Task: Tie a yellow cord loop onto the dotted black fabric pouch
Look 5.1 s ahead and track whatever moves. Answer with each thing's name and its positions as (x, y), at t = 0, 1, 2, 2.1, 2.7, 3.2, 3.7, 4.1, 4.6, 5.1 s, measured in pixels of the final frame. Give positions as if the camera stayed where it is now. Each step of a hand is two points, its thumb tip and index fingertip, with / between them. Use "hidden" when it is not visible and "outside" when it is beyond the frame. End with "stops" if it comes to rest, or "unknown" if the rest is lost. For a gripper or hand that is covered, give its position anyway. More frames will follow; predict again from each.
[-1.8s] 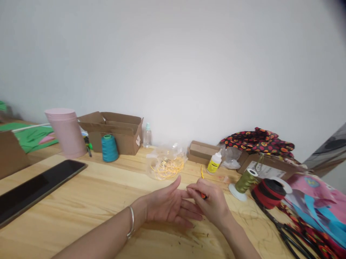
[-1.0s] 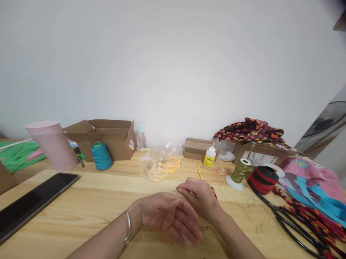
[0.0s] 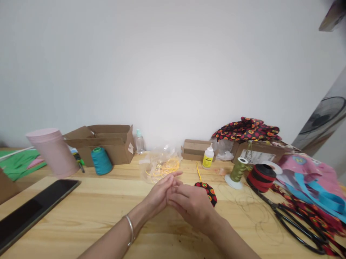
olive green thread: (167, 196) (175, 202) (169, 197) (172, 198) (176, 201) (156, 191) (169, 195) (176, 195) (162, 188) (168, 180)
left hand: (175, 176)/(181, 172) (188, 202)/(182, 238) (174, 173)/(184, 186) (176, 175)/(182, 195) (172, 183)/(191, 235) (147, 162)/(165, 164) (167, 168)/(184, 190) (171, 178)/(181, 212) (157, 162)/(166, 169) (162, 159)/(172, 162)
right hand: (173, 199)/(171, 203) (175, 194)/(175, 198) (173, 199)/(173, 202) (175, 195)/(175, 199) (176, 189)/(177, 193) (170, 203)/(169, 209) (176, 192)/(177, 196) (179, 189)/(176, 193) (174, 195)/(174, 201) (184, 189)/(182, 194)

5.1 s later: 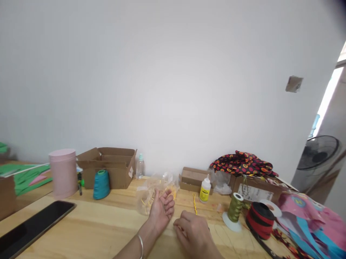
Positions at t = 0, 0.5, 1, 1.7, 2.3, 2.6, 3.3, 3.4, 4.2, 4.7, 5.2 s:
olive green thread: (165, 211) (164, 211) (176, 227) (170, 224) (168, 214) (167, 213) (166, 213) (166, 213) (173, 222) (178, 233) (167, 225)
left hand: (161, 187)/(170, 191) (159, 189)/(167, 189) (175, 200)/(190, 233) (166, 191)/(184, 205) (158, 189)/(172, 185) (157, 189)/(172, 185) (156, 188)/(171, 184) (156, 188)/(171, 184) (169, 194)/(191, 204) (177, 202)/(203, 246) (163, 193)/(182, 207)
right hand: (180, 224)/(177, 230) (177, 233)/(176, 241) (183, 217)/(180, 222) unknown

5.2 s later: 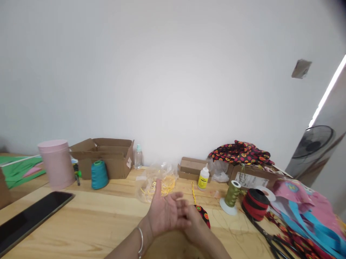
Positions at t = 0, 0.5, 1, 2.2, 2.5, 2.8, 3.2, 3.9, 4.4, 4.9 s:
olive green thread: (165, 212) (166, 203) (176, 215) (165, 200) (166, 202) (165, 201) (166, 203) (174, 217) (173, 219) (158, 197)
left hand: (162, 182)/(180, 196) (159, 178)/(179, 181) (173, 190)/(197, 225) (166, 180)/(175, 174) (166, 180)/(175, 174) (164, 179)/(174, 173) (167, 180)/(179, 178) (175, 189)/(199, 214) (172, 190)/(202, 221) (150, 175)/(168, 170)
right hand: (176, 215)/(172, 223) (175, 213)/(172, 217) (182, 203)/(179, 208) (172, 216)/(170, 222) (174, 214)/(173, 223) (172, 220)/(171, 227) (177, 213)/(173, 217) (177, 202)/(179, 205) (176, 197)/(175, 200) (171, 217)/(167, 224)

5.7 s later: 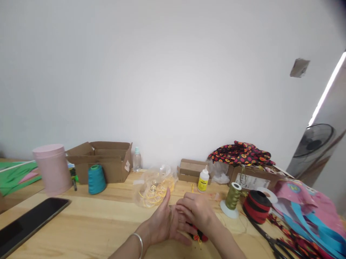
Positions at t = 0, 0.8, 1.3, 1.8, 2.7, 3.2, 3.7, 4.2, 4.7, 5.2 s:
olive green thread: (171, 219) (170, 228) (158, 202) (166, 215) (167, 217) (160, 205) (163, 208) (162, 208) (163, 208) (160, 205)
left hand: (168, 191)/(195, 219) (168, 193)/(197, 229) (147, 179)/(169, 173) (164, 186)/(188, 194) (172, 195)/(186, 193) (160, 187)/(167, 178) (164, 189)/(170, 180) (163, 188)/(169, 179) (164, 189)/(170, 180) (159, 186)/(166, 177)
right hand: (179, 205)/(179, 209) (176, 211)/(173, 220) (170, 224)/(170, 232) (175, 210)/(172, 213) (173, 215)/(168, 223) (170, 215)/(167, 214) (172, 215)/(170, 218) (174, 218)/(171, 218) (174, 218)/(172, 220) (179, 217)/(175, 208)

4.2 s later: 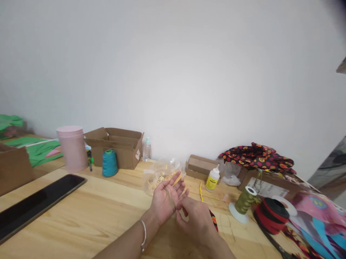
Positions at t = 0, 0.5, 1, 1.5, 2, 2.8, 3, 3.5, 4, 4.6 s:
olive green thread: (171, 199) (172, 199) (168, 196) (170, 199) (183, 224) (165, 195) (173, 202) (181, 216) (169, 199) (175, 205)
left hand: (172, 180)/(179, 172) (173, 182)/(179, 173) (169, 178)/(175, 170) (173, 179)/(182, 175) (184, 190)/(212, 238) (160, 170)/(173, 171) (172, 176)/(189, 185) (183, 188)/(205, 231) (164, 172)/(180, 174) (174, 177)/(193, 185)
right hand: (182, 211)/(179, 211) (182, 212)/(180, 213) (186, 211)/(183, 202) (184, 215)/(183, 222) (194, 198)/(191, 202) (177, 215)/(178, 221) (181, 209)/(179, 211) (189, 199)/(186, 203) (178, 212)/(176, 219) (182, 207)/(177, 205)

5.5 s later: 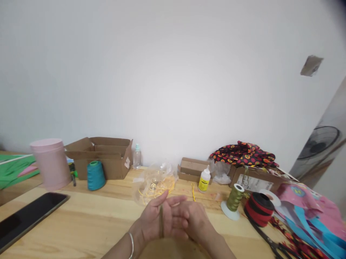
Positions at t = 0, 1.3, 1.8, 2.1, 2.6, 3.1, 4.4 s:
olive green thread: (161, 222) (154, 209) (155, 212) (158, 217) (154, 200) (156, 204) (163, 211)
left hand: (171, 192)/(186, 200) (155, 181)/(165, 175) (157, 182)/(168, 176) (160, 185)/(173, 179) (150, 177)/(162, 167) (155, 179)/(168, 171) (154, 181)/(181, 180)

